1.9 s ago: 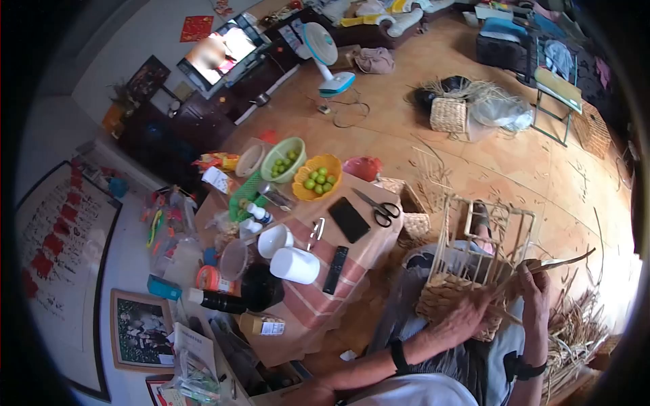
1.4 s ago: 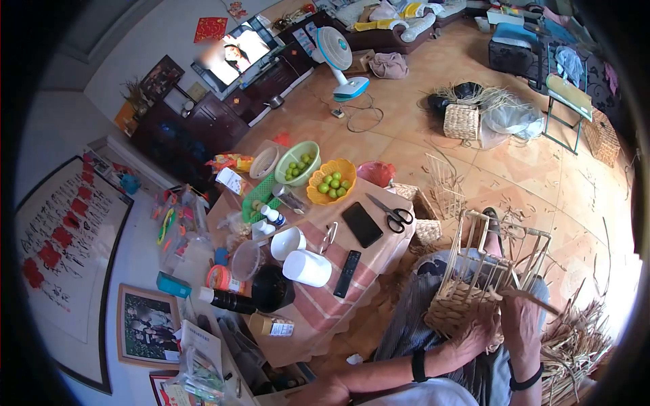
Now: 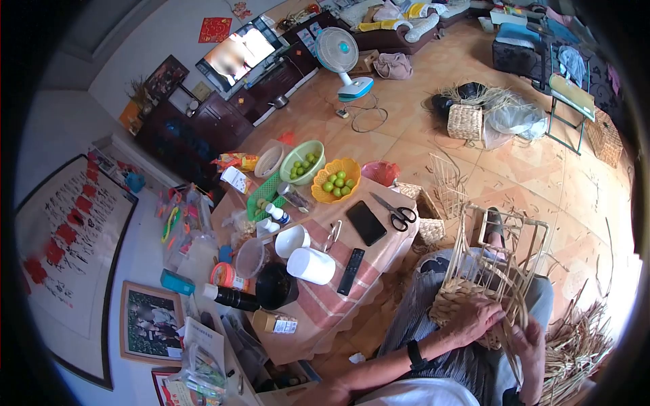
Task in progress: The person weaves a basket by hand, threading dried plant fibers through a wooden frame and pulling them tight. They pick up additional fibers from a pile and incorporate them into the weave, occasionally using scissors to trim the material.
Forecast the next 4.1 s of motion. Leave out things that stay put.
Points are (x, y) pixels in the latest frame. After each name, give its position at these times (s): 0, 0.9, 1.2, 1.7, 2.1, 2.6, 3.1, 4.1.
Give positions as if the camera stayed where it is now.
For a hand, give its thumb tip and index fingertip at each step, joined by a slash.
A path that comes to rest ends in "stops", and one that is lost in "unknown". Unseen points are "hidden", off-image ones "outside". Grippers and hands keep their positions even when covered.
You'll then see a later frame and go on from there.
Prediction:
dried plant fiber strands: (514, 310) (520, 328) (519, 329) (519, 330) (527, 306) (531, 279) (521, 284) (506, 342)
left hand: (501, 313)/(494, 312) (494, 320)/(507, 309) (497, 318)/(507, 311) (496, 326)/(506, 314) (499, 320)/(499, 311) (500, 330)/(507, 299) (493, 333)/(493, 321) (501, 317)/(494, 318)
right hand: (517, 327)/(520, 316) (563, 338)/(555, 334) (515, 356)/(511, 349) (518, 334)/(505, 346) (515, 321)/(519, 315) (530, 280)/(528, 278) (518, 296)/(522, 289) (529, 325)/(519, 337)

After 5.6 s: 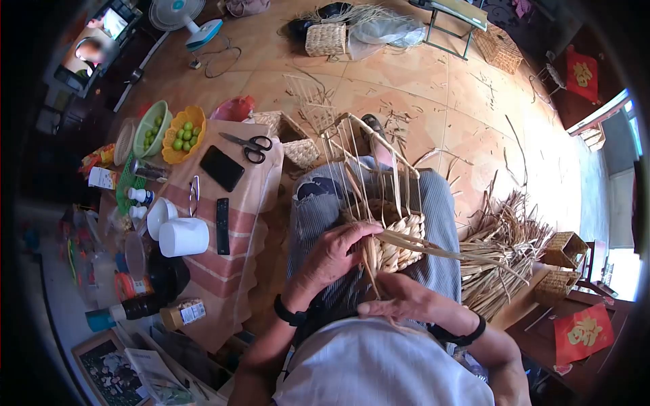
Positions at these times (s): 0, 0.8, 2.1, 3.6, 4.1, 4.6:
partly woven basket on wooden frame: (378, 203) (382, 203) (369, 209) (365, 215) (369, 212) (372, 221)
dried plant fiber strands: (406, 244) (411, 186) (380, 229) (409, 243) (393, 258) (416, 250)
left hand: (371, 250)/(378, 225) (374, 234)/(373, 207) (372, 249)/(368, 239) (358, 243)/(354, 229) (354, 255)/(369, 232) (363, 251)/(364, 239)
right hand: (361, 298)/(364, 300) (403, 183)/(396, 198) (401, 243)/(404, 227) (466, 227)/(451, 232) (403, 293)/(392, 291) (454, 252)/(419, 260)

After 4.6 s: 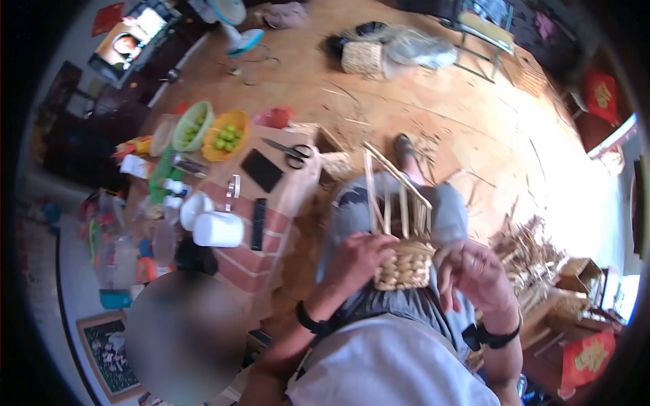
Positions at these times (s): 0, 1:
dried plant fiber strands: (439, 254) (409, 211)
right hand: (472, 252)/(442, 259) (412, 212)/(412, 207)

